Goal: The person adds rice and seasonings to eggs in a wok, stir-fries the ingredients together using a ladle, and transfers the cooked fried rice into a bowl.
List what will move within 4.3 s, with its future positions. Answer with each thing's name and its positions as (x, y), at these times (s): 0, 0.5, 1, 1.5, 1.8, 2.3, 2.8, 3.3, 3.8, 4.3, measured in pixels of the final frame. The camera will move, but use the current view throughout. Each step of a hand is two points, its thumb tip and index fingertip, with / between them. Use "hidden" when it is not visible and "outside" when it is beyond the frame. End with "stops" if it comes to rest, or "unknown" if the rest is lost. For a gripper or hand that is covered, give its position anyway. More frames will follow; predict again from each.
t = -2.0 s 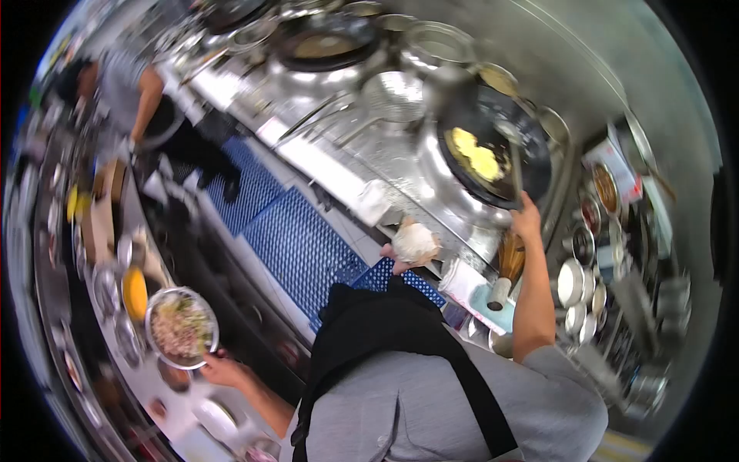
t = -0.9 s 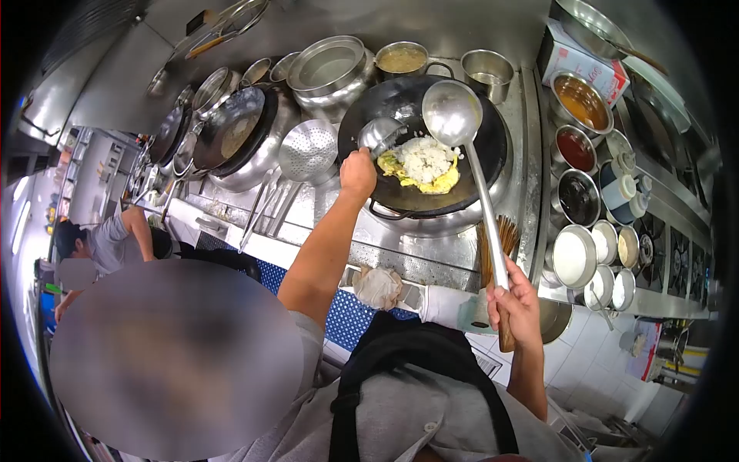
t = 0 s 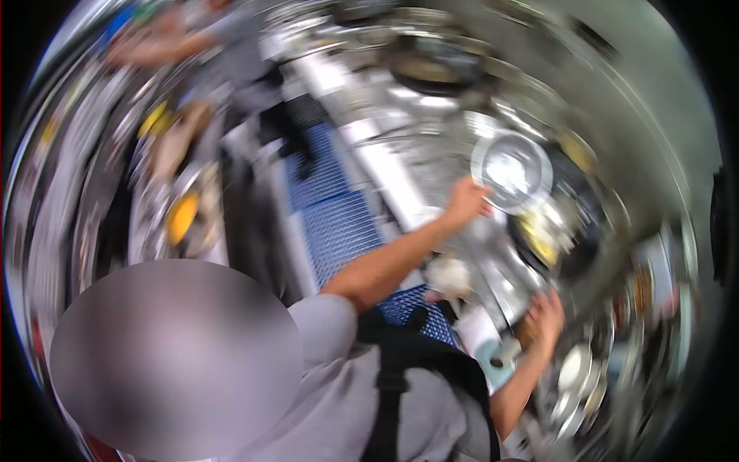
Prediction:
small steel mixing bowl: (512, 172) (155, 281) (154, 321) (149, 326) (149, 326) (149, 326) (149, 326) (149, 326) hidden hidden
long steel ladle with wooden handle: (557, 260) hidden hidden hidden hidden hidden hidden hidden (541, 273) (541, 273)
left hand: (484, 187)/(484, 189) (171, 298)/(175, 296) (162, 327)/(165, 324) (245, 304)/(246, 302) (300, 307)/(297, 302) (358, 310)/(358, 300) (370, 307)/(374, 295) (421, 303)/(423, 298) (398, 326)/(398, 320) (537, 289)/(530, 295)
right hand: (541, 296)/(548, 286) (490, 294)/(489, 287) (339, 300)/(355, 292) (372, 296)/(382, 288) (381, 291)/(388, 283) (383, 294)/(389, 287) (379, 293)/(385, 287) (392, 290)/(397, 283) (503, 380)/(506, 375) (564, 426)/(565, 422)

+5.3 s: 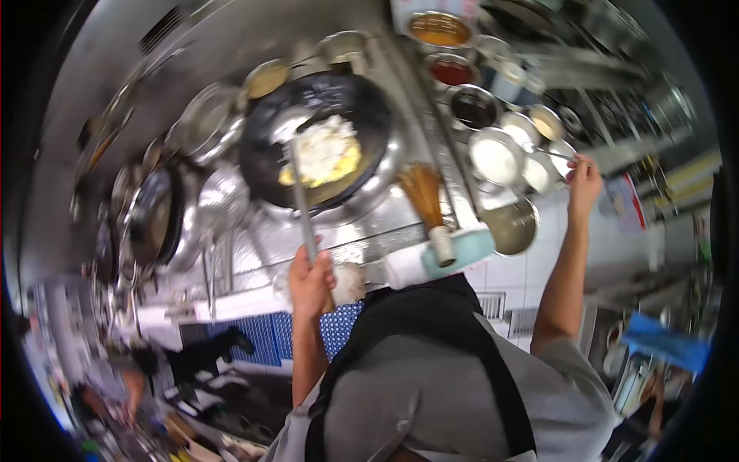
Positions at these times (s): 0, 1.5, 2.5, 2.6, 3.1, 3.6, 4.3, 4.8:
long steel ladle with wooden handle: (303, 202) (339, 177) (313, 196) (311, 196) (319, 200) (327, 194) (309, 202) (342, 188)
small metal seasoning spoon: (554, 154) (555, 126) (486, 81) (510, 83) (575, 153) (570, 159) (529, 104) (569, 172)
left hand: (324, 251)/(319, 238) (366, 223)/(364, 217) (342, 232)/(338, 226) (340, 232)/(336, 226) (347, 234)/(343, 228) (355, 232)/(351, 227) (337, 236)/(334, 231) (357, 200)/(368, 196)
right hand: (576, 157)/(570, 154) (569, 130)/(564, 129) (523, 81)/(517, 80) (546, 87)/(540, 84) (594, 155)/(590, 156) (589, 163)/(583, 162) (559, 105)/(553, 103) (517, 188)/(537, 142)

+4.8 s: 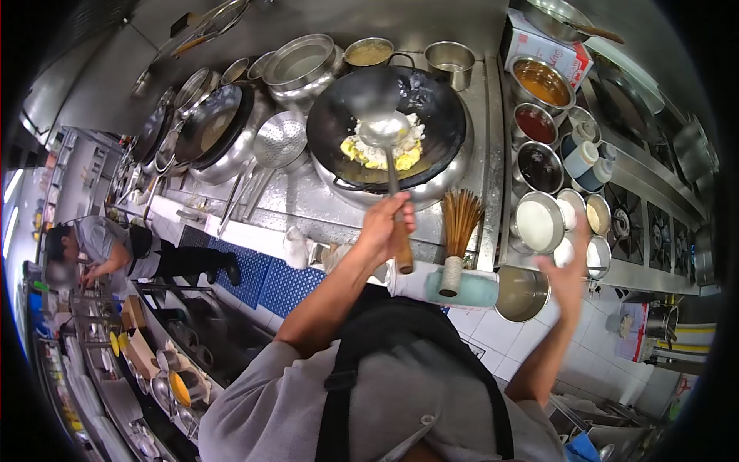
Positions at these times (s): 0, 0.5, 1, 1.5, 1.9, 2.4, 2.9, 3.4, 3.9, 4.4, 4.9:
long steel ladle with wooden handle: (391, 179) (353, 118) (338, 115) (322, 95) (323, 99) (325, 89) (370, 89) (365, 87) (360, 96) (320, 134) (333, 114)
black wok with egg and rice: (386, 128) (386, 128) (375, 127) (370, 161) (370, 158) (382, 129) (389, 126) (383, 127) (382, 126) (378, 133) (380, 138)
left hand: (399, 195)/(411, 197) (336, 247)/(349, 240) (348, 198)/(340, 205) (335, 251)/(322, 258) (343, 248)/(330, 255) (365, 200)/(353, 207) (377, 186)/(367, 188) (378, 188)/(368, 190) (377, 185)/(368, 190) (352, 207)/(338, 218) (359, 216)/(345, 225)
right hand: (542, 258)/(579, 225) (368, 43)/(382, 68) (335, 34)/(347, 54) (334, 6)/(347, 34) (336, 14)/(350, 41) (342, 10)/(356, 38) (371, 20)/(383, 38) (363, 23)/(373, 40) (373, 35)/(379, 51) (325, 38)/(339, 60) (347, 37)/(357, 62)

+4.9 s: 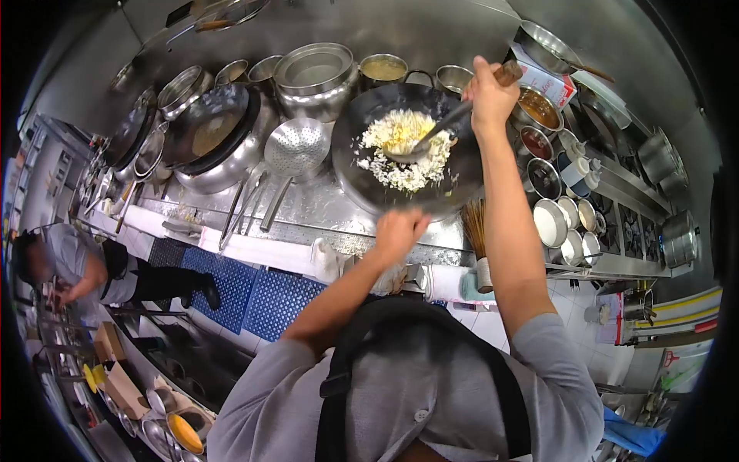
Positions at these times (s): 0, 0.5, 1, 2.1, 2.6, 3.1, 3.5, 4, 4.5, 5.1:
long steel ladle with wooden handle: (448, 120) (470, 109) (460, 101) (434, 98) (453, 117) (450, 124) (440, 132) (463, 103) (464, 108) (439, 109)
black wok with egg and rice: (410, 150) (409, 166) (410, 142) (406, 134) (411, 134) (412, 144) (409, 141) (410, 161) (407, 160) (406, 138)
left hand: (428, 220)/(412, 230) (427, 250)/(411, 257) (426, 207)/(413, 215) (425, 194)/(413, 197) (425, 195)/(414, 199) (433, 217)/(418, 225) (428, 202)/(414, 211) (425, 245)/(409, 251) (429, 241)/(413, 247) (425, 195)/(414, 197)
right hand: (477, 58)/(486, 82) (514, 52)/(518, 77) (496, 48)/(498, 72) (442, 47)/(450, 63) (479, 63)/(485, 80) (478, 56)/(485, 75) (460, 65)/(467, 84) (499, 47)/(505, 70) (492, 49)/(498, 73) (453, 58)/(460, 76)

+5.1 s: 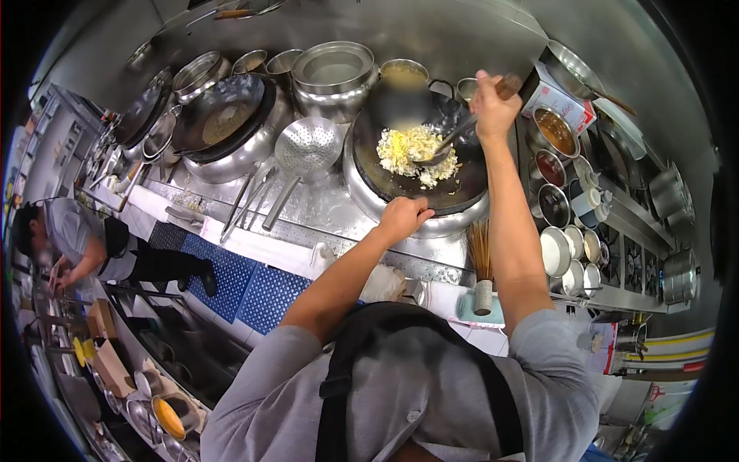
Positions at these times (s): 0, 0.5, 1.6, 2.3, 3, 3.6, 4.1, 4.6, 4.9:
long steel ladle with wooden handle: (458, 129) (454, 126) (466, 139) (467, 165) (475, 122) (457, 127) (465, 103) (488, 143) (481, 124)
black wok with egg and rice: (420, 152) (420, 151) (420, 167) (423, 161) (422, 153) (419, 151) (421, 148) (413, 175) (425, 173)
left hand: (433, 213)/(421, 214) (433, 210)/(422, 211) (431, 245)/(415, 252) (439, 228)/(421, 235) (431, 219)/(417, 223) (430, 210)/(418, 211) (430, 212)/(417, 213) (428, 260)/(411, 267) (424, 262)/(409, 265)
right hand: (479, 77)/(484, 98) (470, 71)/(474, 89) (504, 79)/(511, 103) (507, 94)/(508, 115) (521, 74)/(522, 99) (492, 71)/(495, 90) (494, 55)/(494, 70) (541, 83)/(545, 106) (518, 67)/(515, 84)

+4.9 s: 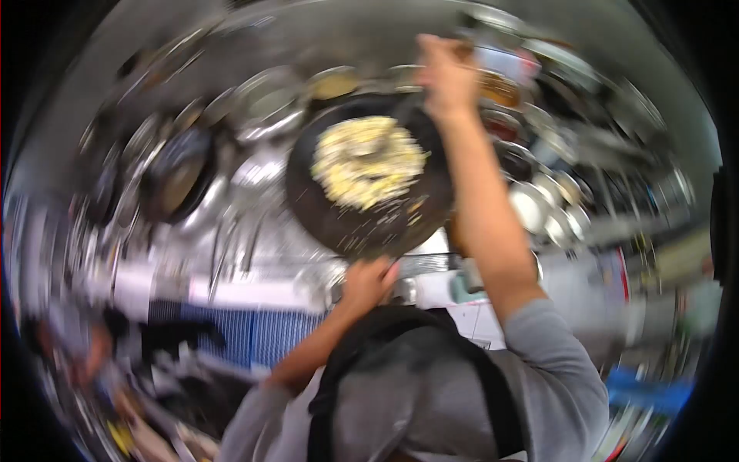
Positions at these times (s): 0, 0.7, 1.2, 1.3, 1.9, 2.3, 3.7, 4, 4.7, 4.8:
long steel ladle with wooden handle: (404, 111) (425, 148) (417, 140) (436, 128) (389, 119) (397, 112) (421, 134) (406, 113) (403, 149) (414, 128)
black wok with egg and rice: (372, 174) (407, 167) (402, 172) (390, 197) (367, 148) (367, 147) (366, 185) (371, 178) (369, 165) (369, 178)
left hand: (397, 260)/(384, 268) (397, 230)/(381, 244) (397, 245)/(380, 257) (390, 264)/(373, 275) (391, 206)/(380, 213) (392, 205)/(380, 212) (402, 263)/(381, 276) (398, 258)/(382, 269) (401, 228)/(387, 241) (403, 254)/(387, 266)
right hand: (425, 41)/(427, 59) (428, 78)/(432, 101) (420, 69)/(424, 88) (437, 58)/(439, 76) (400, 61)/(410, 82) (404, 49)/(412, 67) (454, 58)/(468, 84) (435, 51)/(443, 72) (432, 78)/(439, 99) (444, 67)/(451, 91)

